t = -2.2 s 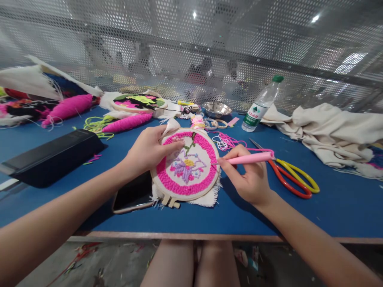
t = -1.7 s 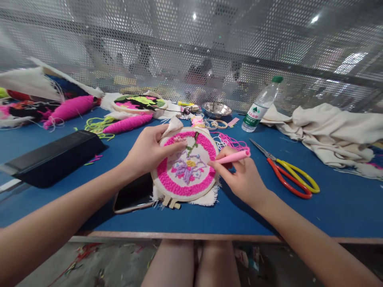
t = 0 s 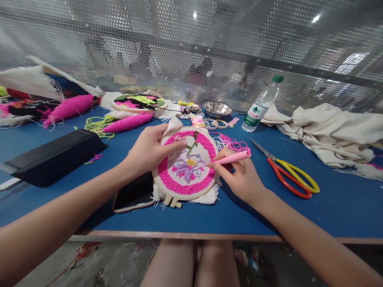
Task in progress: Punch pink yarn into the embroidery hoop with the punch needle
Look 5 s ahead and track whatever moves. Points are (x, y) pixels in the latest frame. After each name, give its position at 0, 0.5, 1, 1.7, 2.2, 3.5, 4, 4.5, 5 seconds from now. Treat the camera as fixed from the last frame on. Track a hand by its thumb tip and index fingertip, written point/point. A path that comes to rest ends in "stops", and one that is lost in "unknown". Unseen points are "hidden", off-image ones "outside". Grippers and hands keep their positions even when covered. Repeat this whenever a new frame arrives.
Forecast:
pink punch needle: (232, 158) (231, 152) (242, 159) (244, 159) (225, 159) (236, 154) (244, 159) (241, 159) (234, 157)
right hand: (209, 164)/(215, 170) (217, 154)/(217, 161) (225, 159)/(226, 163) (224, 160)/(225, 165) (211, 163)/(216, 170) (214, 161)/(219, 168) (223, 160)/(224, 166) (218, 161)/(223, 168) (215, 162)/(218, 170)

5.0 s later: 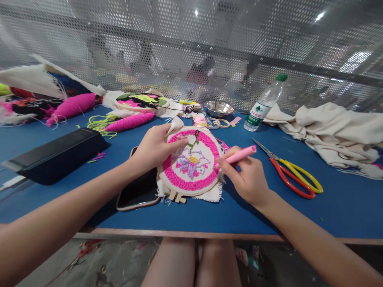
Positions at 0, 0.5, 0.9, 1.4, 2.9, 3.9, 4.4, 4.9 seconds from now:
pink punch needle: (237, 156) (244, 156) (227, 162) (232, 153) (260, 160) (248, 153) (262, 158) (264, 156)
left hand: (189, 140)/(181, 140) (188, 140)/(180, 142) (190, 137)/(185, 135) (188, 134)/(179, 150) (191, 142)/(181, 136) (191, 140)/(181, 138) stops
right hand: (218, 161)/(221, 169) (222, 160)/(224, 168) (209, 167)/(216, 173) (215, 158)/(219, 164) (232, 158)/(231, 159) (223, 154)/(227, 160) (230, 156)/(233, 160) (230, 155)/(234, 162)

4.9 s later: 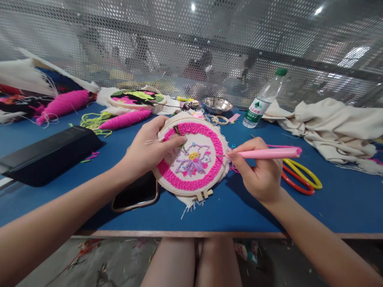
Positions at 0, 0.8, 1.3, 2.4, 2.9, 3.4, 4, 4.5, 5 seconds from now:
pink punch needle: (264, 153) (254, 147) (251, 150) (262, 138) (264, 142) (232, 154) (262, 150) (258, 150) (225, 158)
right hand: (229, 153)/(233, 159) (226, 149)/(233, 157) (223, 152)/(227, 159) (233, 143)/(235, 152) (234, 146)/(235, 155) (214, 158)/(217, 163) (227, 152)/(233, 160) (226, 153)/(232, 161) (210, 159)/(217, 164)

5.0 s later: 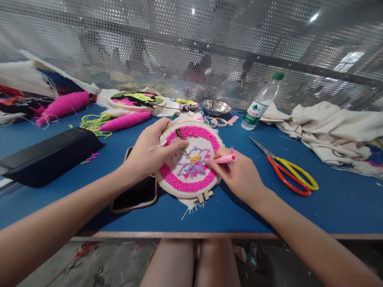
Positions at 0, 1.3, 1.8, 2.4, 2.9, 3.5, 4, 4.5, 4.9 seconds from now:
embroidery hoop with pink flower design: (190, 159) (191, 159) (190, 158) (188, 159) (197, 156) (205, 149) (205, 153) stops
pink punch needle: (223, 159) (260, 150) (243, 150) (229, 158) (237, 136) (247, 138) stops
left hand: (187, 141)/(177, 138) (187, 140)/(176, 140) (187, 140)/(177, 139) (188, 141)/(176, 140) (182, 127)/(187, 143) (187, 126)/(182, 122) (191, 132)/(186, 124) (190, 137)/(183, 127) (189, 137)/(182, 128)
right hand: (209, 161)/(216, 166) (228, 154)/(232, 163) (216, 157)/(224, 164) (208, 164)/(213, 167) (218, 148)/(220, 152) (227, 144)/(227, 145) (228, 147)/(227, 146) stops

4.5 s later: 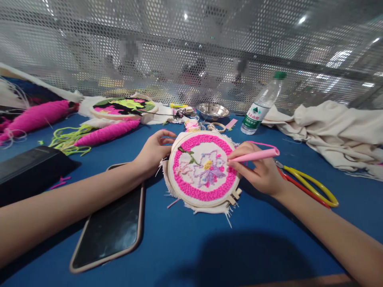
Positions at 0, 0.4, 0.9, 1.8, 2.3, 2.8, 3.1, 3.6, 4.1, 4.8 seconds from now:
embroidery hoop with pink flower design: (203, 168) (204, 169) (203, 169) (200, 178) (199, 177) (200, 177) (201, 177) stops
pink punch needle: (254, 155) (253, 156) (253, 157) (254, 150) (264, 150) (265, 150) (238, 161) (260, 148) (264, 147) (240, 159)
left hand: (185, 151)/(176, 138) (183, 151)/(174, 140) (178, 141)/(172, 130) (194, 147)/(192, 149) (193, 145)/(189, 150) (197, 150)/(194, 153) (198, 151)/(197, 151) (198, 150)/(194, 156) (198, 151)/(193, 156) (198, 151)/(197, 150)
right hand: (230, 164)/(229, 164) (230, 164)/(228, 164) (230, 164)/(228, 164) (231, 158)/(230, 161) (237, 155)/(237, 159) (236, 158)/(237, 161) (223, 164)/(225, 164) (234, 154)/(235, 158) (236, 154)/(238, 159) (221, 164)/(224, 164)

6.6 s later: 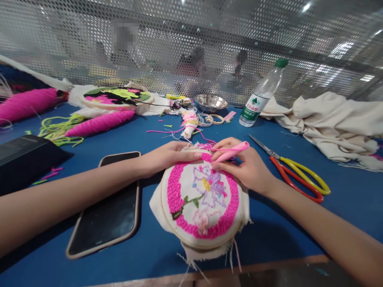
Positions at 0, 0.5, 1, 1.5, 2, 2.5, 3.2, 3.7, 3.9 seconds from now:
embroidery hoop with pink flower design: (201, 198) (204, 195) (204, 196) (203, 195) (205, 194) (209, 193) stops
pink punch needle: (232, 152) (248, 142) (254, 148) (258, 145) (247, 153) (245, 143) (256, 139) (230, 158) (249, 139)
left hand: (204, 154)/(208, 159) (204, 166)/(203, 161) (203, 166)/(201, 161) (204, 166)/(200, 160) (203, 166)/(202, 159) stops
right hand: (213, 166)/(213, 166) (224, 157)/(221, 156) (223, 159)/(223, 159) (225, 157)/(223, 159) (220, 164)/(220, 163) (220, 157)/(222, 158) (229, 151)/(230, 155) (216, 162)/(217, 162) (224, 153)/(225, 155)

